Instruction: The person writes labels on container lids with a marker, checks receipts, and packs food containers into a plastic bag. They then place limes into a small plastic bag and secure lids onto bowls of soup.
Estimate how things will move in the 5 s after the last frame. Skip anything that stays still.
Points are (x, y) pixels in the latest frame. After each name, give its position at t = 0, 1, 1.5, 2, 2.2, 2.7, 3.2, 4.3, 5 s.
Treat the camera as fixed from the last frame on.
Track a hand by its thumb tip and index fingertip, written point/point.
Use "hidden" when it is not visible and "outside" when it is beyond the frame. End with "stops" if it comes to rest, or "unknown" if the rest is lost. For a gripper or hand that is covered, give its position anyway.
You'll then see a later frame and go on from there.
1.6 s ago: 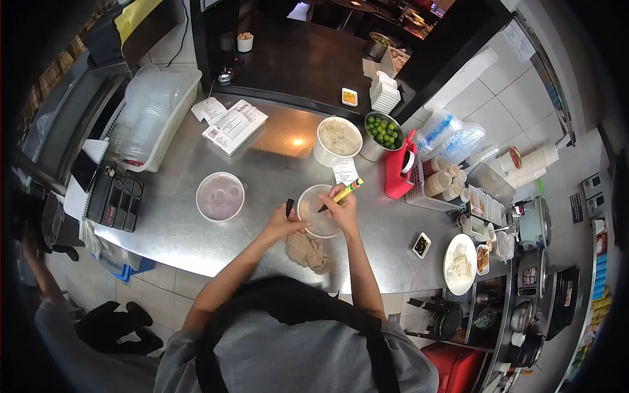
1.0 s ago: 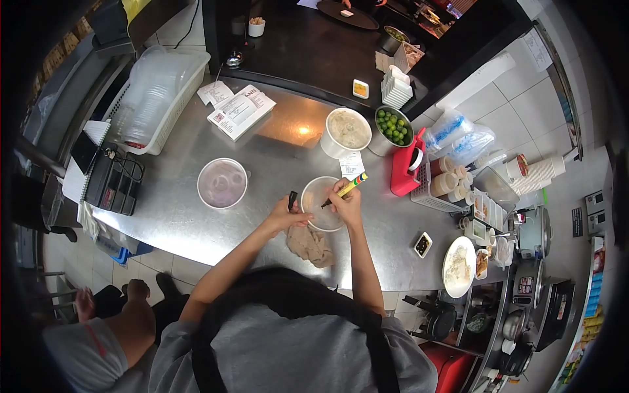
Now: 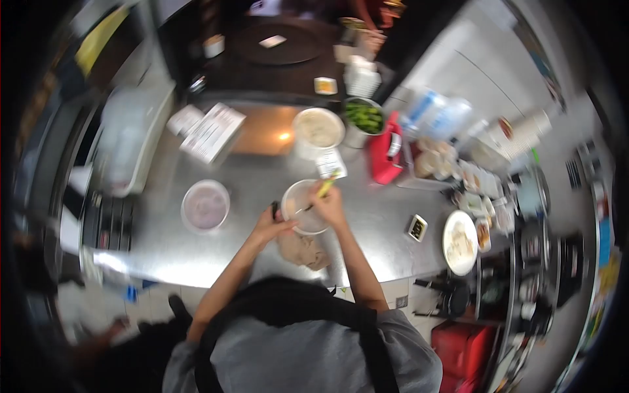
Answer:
yellow marker pen: (323, 189) (325, 184) (323, 186) (325, 184) (327, 184) (327, 183) (372, 157) (330, 117) (328, 118)
black marker cap: (275, 210) (265, 207) (259, 205) (259, 206) (259, 205) (260, 205) (316, 156) (274, 137) (274, 138)
left hand: (295, 222)/(284, 213) (277, 211)/(276, 206) (278, 210)/(265, 210) (278, 209)/(265, 211) (277, 209)/(265, 211) (278, 208)/(265, 211) (308, 154)/(313, 148) (294, 141)/(281, 141) (294, 141)/(279, 142)
right hand: (310, 195)/(312, 194) (313, 187)/(316, 188) (306, 186)/(313, 189) (309, 184)/(315, 189) (311, 183)/(317, 190) (311, 182)/(316, 187) (365, 145)/(364, 152) (311, 118)/(320, 121) (315, 121)/(320, 123)

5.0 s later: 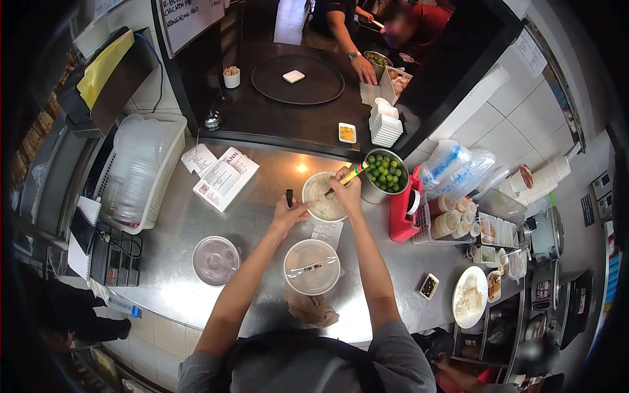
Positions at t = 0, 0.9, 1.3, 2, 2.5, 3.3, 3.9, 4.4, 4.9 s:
yellow marker pen: (348, 178) (351, 178) (352, 177) (354, 175) (415, 213) (421, 292) (345, 262) stops
black marker cap: (289, 197) (289, 198) (290, 198) (289, 199) (201, 210) (241, 234) (285, 257) stops
lidded tub of purple food: (216, 260) (216, 260) (216, 260) (216, 260) (216, 260) (283, 264) (318, 271) stops
left hand: (310, 204)/(295, 202) (310, 204)/(295, 203) (310, 203)/(294, 203) (310, 203)/(294, 204) (213, 219)/(202, 217) (265, 240)/(251, 244) (300, 256)/(293, 259) stops
right hand: (333, 181)/(339, 183) (337, 179)/(343, 182) (338, 177)/(343, 181) (341, 177)/(345, 180) (398, 197)/(401, 206) (418, 279)/(414, 284) (318, 256)/(331, 262) (317, 258)/(326, 265) (324, 257)/(331, 264)

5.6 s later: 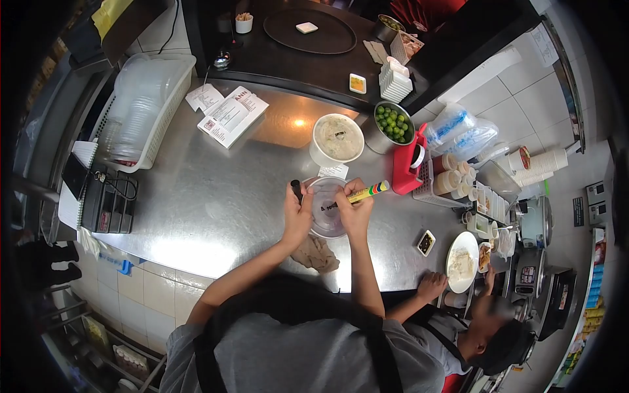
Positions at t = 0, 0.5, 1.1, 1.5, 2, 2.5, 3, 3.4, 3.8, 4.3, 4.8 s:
yellow marker pen: (360, 196) (365, 194) (364, 194) (368, 195) (369, 194) (376, 195) (373, 194) (384, 195) (365, 216) (364, 274) (450, 239)
black marker cap: (297, 190) (296, 190) (296, 190) (296, 190) (296, 190) (296, 190) (296, 189) (321, 194) (329, 224) (385, 230) (434, 234)
left hand: (311, 189)/(304, 193) (311, 188)/(304, 192) (311, 189)/(304, 194) (311, 189)/(304, 193) (311, 189)/(304, 193) (311, 189)/(303, 193) (310, 189)/(303, 193) (326, 204)/(318, 191) (332, 239)/(318, 221) (312, 327)/(280, 306) (405, 329)/(446, 315)
right hand: (339, 191)/(345, 198) (342, 190)/(350, 197) (343, 191)/(350, 198) (344, 190)/(353, 198) (348, 190)/(356, 197) (354, 188)/(359, 197) (353, 190)/(359, 197) (355, 178)/(365, 194) (379, 200)/(415, 187) (395, 243)/(413, 202) (493, 273)/(502, 258)

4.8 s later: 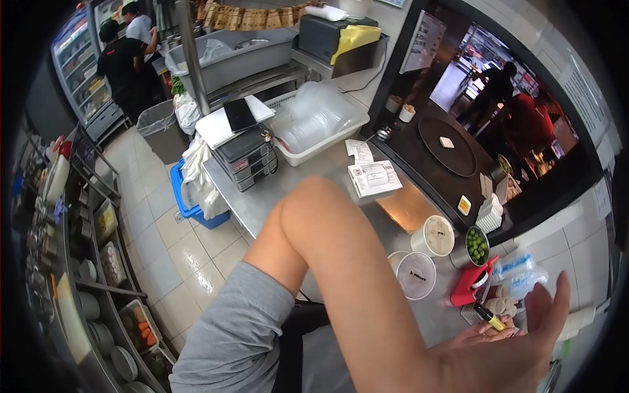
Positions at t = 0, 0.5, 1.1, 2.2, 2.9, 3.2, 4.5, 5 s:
yellow marker pen: (490, 316) (505, 367) (556, 315) hidden hidden hidden hidden hidden
black marker cap: (482, 309) (504, 349) (557, 291) hidden hidden hidden hidden hidden
white printed order ticket: (326, 13) (324, 11) (356, 148) (335, 251) (209, 188) (184, 184) hidden hidden
white printed order ticket: hidden hidden (339, 8) (339, 8) outside (347, 4) (118, 102) hidden
white printed order ticket: hidden hidden hidden hidden (328, 10) (328, 10) (127, 133) hidden
left hand: (466, 324)/(493, 319) (308, 31)/(316, 18) (331, 140)/(324, 138) (324, 263)/(331, 257) (209, 210)/(210, 202) (185, 206)/(185, 193) unknown
right hand: (511, 345)/(519, 343) (514, 370)/(518, 374) (550, 339)/(558, 341) (503, 226)/(515, 215) outside outside (136, 118)/(128, 109) unknown

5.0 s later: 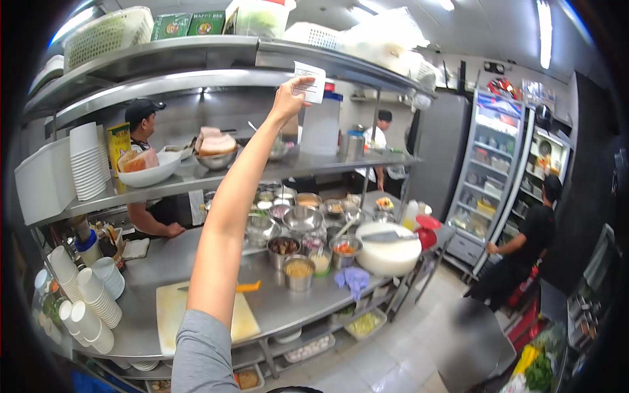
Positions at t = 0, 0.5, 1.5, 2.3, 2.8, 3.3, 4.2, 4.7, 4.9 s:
white printed order ticket: (269, 141) (304, 67) hidden hidden hidden hidden hidden hidden hidden

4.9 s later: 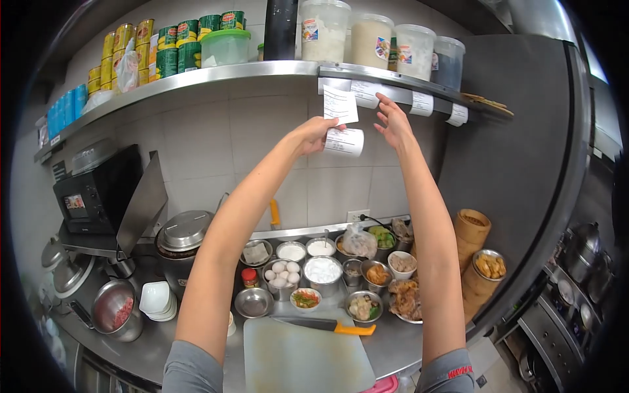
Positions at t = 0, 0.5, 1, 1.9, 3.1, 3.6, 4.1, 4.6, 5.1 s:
white printed order ticket: (340, 104) (342, 90) hidden hidden hidden hidden hidden hidden hidden
white printed order ticket: (344, 142) (355, 113) (244, 312) hidden hidden hidden hidden hidden hidden
left hand: (338, 118)/(344, 128) (344, 89)/(352, 97) unknown
right hand: (380, 103)/(376, 97) (401, 99)/(395, 98) unknown

